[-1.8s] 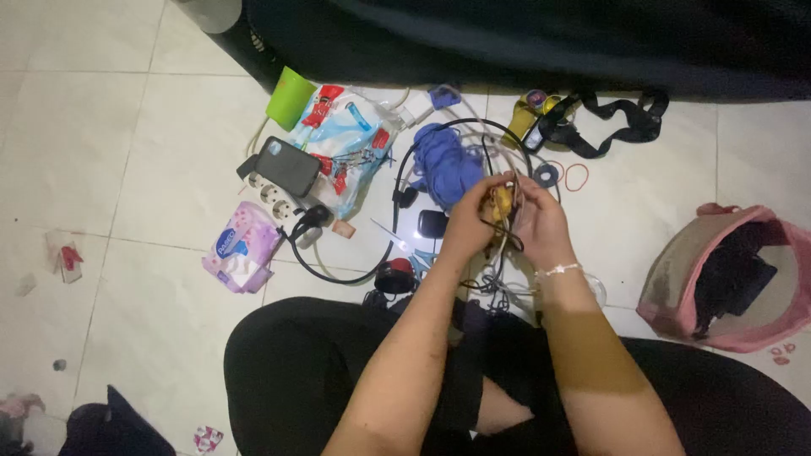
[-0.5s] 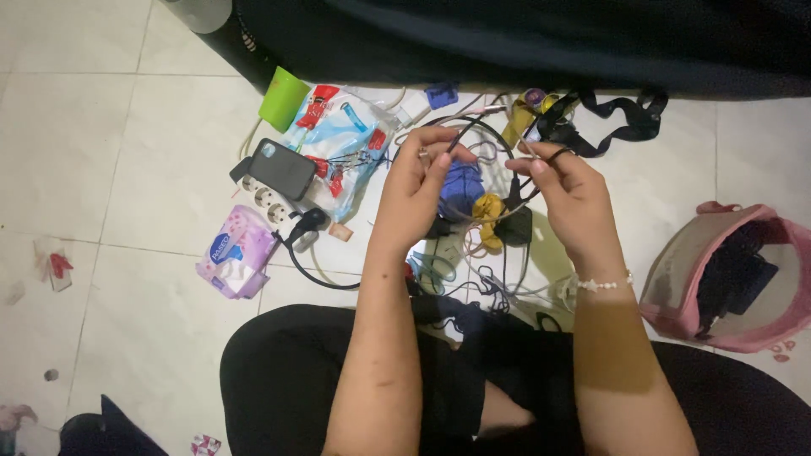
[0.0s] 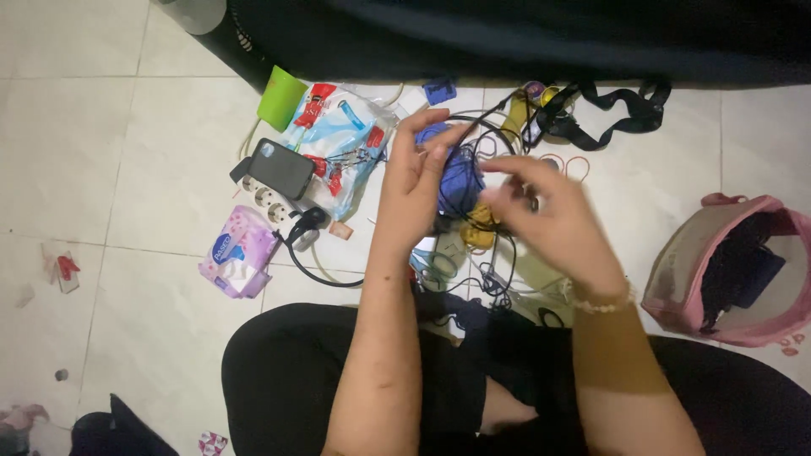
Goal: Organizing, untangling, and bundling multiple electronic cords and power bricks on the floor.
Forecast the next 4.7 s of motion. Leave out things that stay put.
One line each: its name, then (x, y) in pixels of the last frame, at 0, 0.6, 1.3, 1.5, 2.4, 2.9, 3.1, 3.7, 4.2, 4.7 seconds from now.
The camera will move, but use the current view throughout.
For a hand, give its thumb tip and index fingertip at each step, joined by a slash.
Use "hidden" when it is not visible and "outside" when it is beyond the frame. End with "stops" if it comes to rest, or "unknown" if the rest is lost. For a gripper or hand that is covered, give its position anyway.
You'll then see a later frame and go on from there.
beige braided charging cable: (475, 171) (457, 175) (459, 119) (436, 159) (469, 179) (499, 190) (433, 150) (401, 142) (366, 148) (370, 158)
black power adapter with cord: (507, 209) (525, 213) stops
left hand: (443, 146)/(444, 115) (428, 137)/(414, 99) (404, 134)/(425, 147) (467, 150)/(456, 132) (440, 161)/(434, 165) (518, 208)/(514, 233) (424, 191)/(434, 193) (440, 137)/(408, 134) (385, 133)/(395, 156) (399, 143)/(389, 157)
right hand: (494, 188)/(493, 168) (510, 193)/(503, 182) (539, 173)/(536, 164) (494, 200)/(487, 183) (523, 201)/(523, 189) (532, 188)/(553, 165) (517, 189)/(514, 183) (466, 228)/(465, 219) (485, 224)/(482, 215) (531, 189)/(529, 189)

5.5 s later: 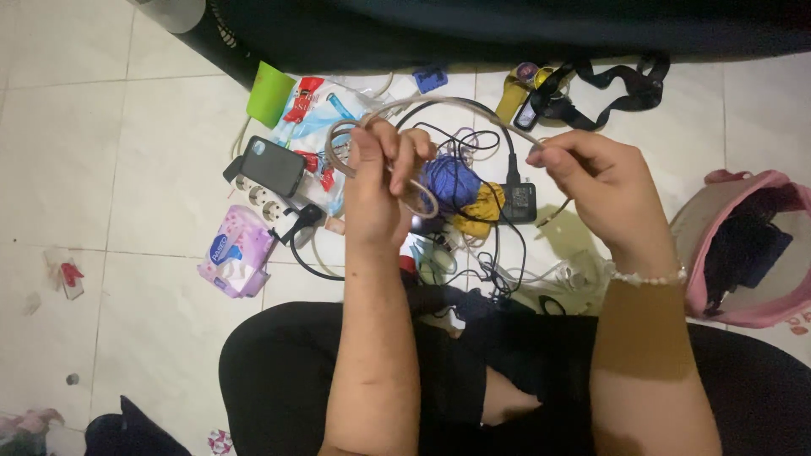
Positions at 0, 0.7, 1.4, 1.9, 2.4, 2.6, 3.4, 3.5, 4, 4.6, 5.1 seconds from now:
beige braided charging cable: (374, 146) (427, 150) (449, 168) (457, 159) (459, 161) (474, 167) (442, 162) (441, 163) (446, 162) (531, 202) (535, 219)
small clear round container: (583, 272) (583, 272) (583, 272) (583, 272) (583, 272) (583, 272) (583, 272) (589, 274) (576, 229) (577, 220) (563, 229)
left hand: (359, 128)/(399, 155) (463, 135)/(461, 150) (450, 136)/(443, 160) (473, 144)/(477, 168) (460, 144)/(480, 148) (485, 152)/(498, 157) (465, 145)/(461, 158) (468, 149)/(459, 156) (475, 150)/(464, 151) (560, 212)/(538, 195) (544, 227)/(529, 218)
right hand: (546, 152)/(536, 159) (472, 224)/(472, 218) (562, 184)/(568, 189) (497, 167)/(486, 147) (491, 186)/(488, 156) (503, 190)/(497, 178) (551, 238)/(556, 226) (580, 246)/(589, 234) (589, 224)/(598, 217) (592, 205)/(602, 198) (569, 223)/(568, 217)

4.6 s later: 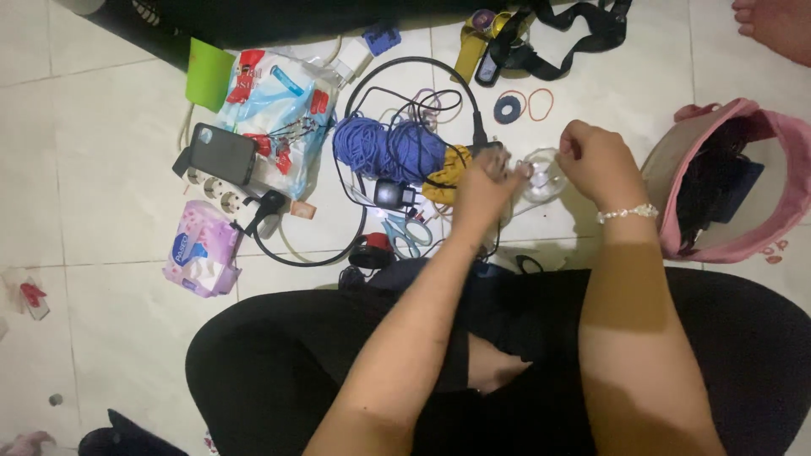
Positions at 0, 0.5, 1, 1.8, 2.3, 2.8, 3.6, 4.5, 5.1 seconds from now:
beige braided charging cable: (497, 162) (504, 180) (509, 185) (497, 183) (498, 180) (498, 182) (503, 182) (480, 150) (460, 137)
small clear round container: (541, 176) (529, 187) (522, 185) (527, 179) (530, 179) (528, 179) (531, 188) stops
thin black twist tie: hidden hidden hidden hidden hidden hidden hidden (512, 143) (508, 125)
left hand: (527, 170)/(504, 154) (513, 187)/(497, 180) (517, 194)/(505, 181) (511, 183)/(499, 181) (510, 182)/(496, 184) (511, 183)/(499, 182) (513, 183)/(500, 180) (510, 147)/(499, 139) (487, 136)/(486, 142)
right hand: (559, 159)/(569, 150) (538, 180)/(537, 174) (539, 204)/(535, 199) (517, 204)/(512, 201) (511, 195)/(511, 196) (516, 200)/(512, 200) (538, 199)/(532, 199) (522, 143)/(522, 141) (529, 118)/(538, 100)

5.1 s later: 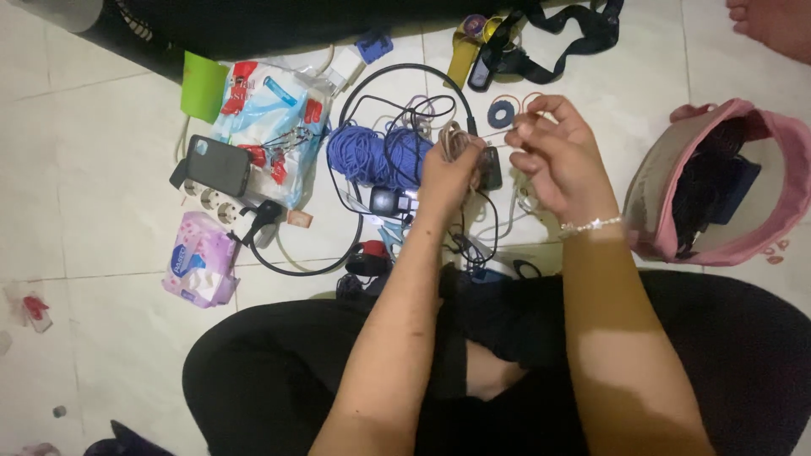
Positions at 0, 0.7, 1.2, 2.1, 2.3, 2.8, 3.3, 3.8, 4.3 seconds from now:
beige braided charging cable: (454, 143) (459, 144) (438, 171) (488, 148) (484, 145) (504, 148) (496, 145) (475, 120) (496, 112)
thin black twist tie: (501, 132) (483, 158) (465, 181) (473, 146) (479, 135) (505, 141) (494, 155) (478, 140) (494, 132)
left hand: (481, 142)/(480, 148) (485, 148)/(484, 148) (464, 177)/(465, 135) (502, 168)/(457, 128) (492, 164)/(458, 131) (498, 158)/(488, 146) (510, 186)/(490, 158) (477, 148)/(472, 145) (495, 145)/(493, 144)
right hand: (521, 124)/(530, 107) (491, 174)/(483, 172) (485, 189)/(466, 184) (471, 172)/(474, 125) (471, 152)/(468, 124) (512, 126)/(510, 119) (510, 135)/(525, 103) (522, 138)/(503, 148) (536, 106)/(520, 121)

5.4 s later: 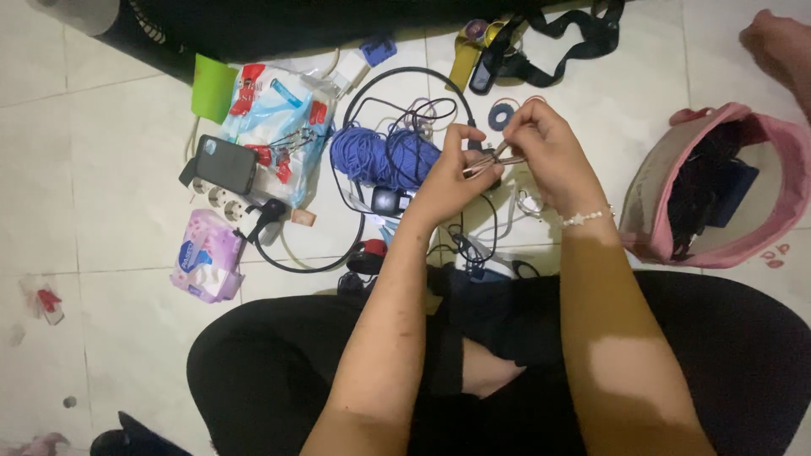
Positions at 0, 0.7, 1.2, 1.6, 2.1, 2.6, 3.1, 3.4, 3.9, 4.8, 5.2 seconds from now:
beige braided charging cable: (494, 158) (512, 146) (550, 133) (529, 126) stops
black power adapter with cord: (487, 171) (487, 171) (487, 171) (487, 171) (472, 170) (466, 163) (469, 146) (517, 111) (557, 110) (539, 83) (741, 85)
thin black twist tie: (498, 152) (505, 150) (557, 136) (557, 134) stops
left hand: (500, 171)/(481, 140) (487, 170)/(475, 146) (423, 155)/(421, 139) (420, 163)/(407, 145) (413, 125)/(403, 117) (411, 151)/(412, 138) (388, 188)/(393, 173) (294, 154)/(306, 151) (464, 148)/(452, 119) (207, 114)/(179, 94) (205, 147)/(186, 130)
right hand: (510, 134)/(512, 130) (511, 139)/(514, 118) (578, 141)/(576, 141) (536, 133)/(537, 135) (485, 152)/(477, 137) (492, 163)/(481, 139) (471, 188)/(479, 138) (513, 138)/(531, 85) (549, 115)/(556, 87) (764, 79)/(736, 51) (719, 71)/(731, 33)

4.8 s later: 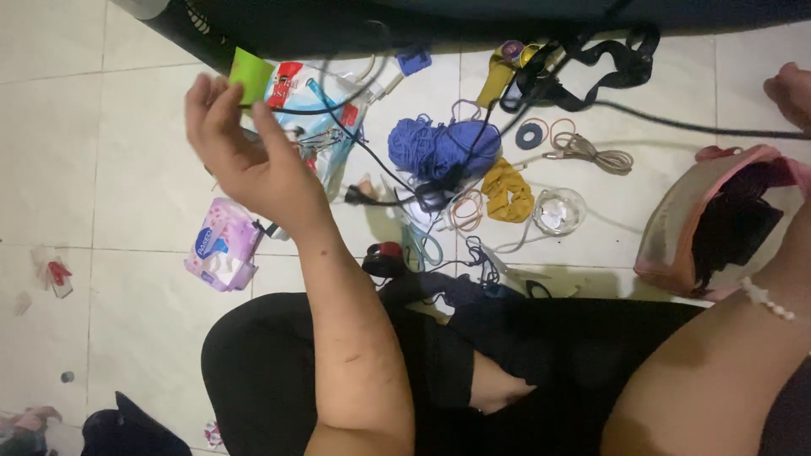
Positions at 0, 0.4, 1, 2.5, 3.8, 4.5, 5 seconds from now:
black power adapter with cord: (608, 108) outside (628, 164) (612, 185) (547, 155) (596, 192) (619, 196)
left hand: (262, 107)/(240, 85) (251, 138)/(236, 120) (126, 154)/(96, 160) (431, 156)/(437, 130) (508, 187)/(501, 190) (551, 197)/(556, 206) (557, 196)/(556, 194)
right hand: outside/(794, 93) (779, 112)/(793, 76) (605, 179)/(665, 152) (736, 89)/(723, 80) (556, 140)/(586, 125) (667, 93)/(616, 125) (637, 108)/(608, 118)

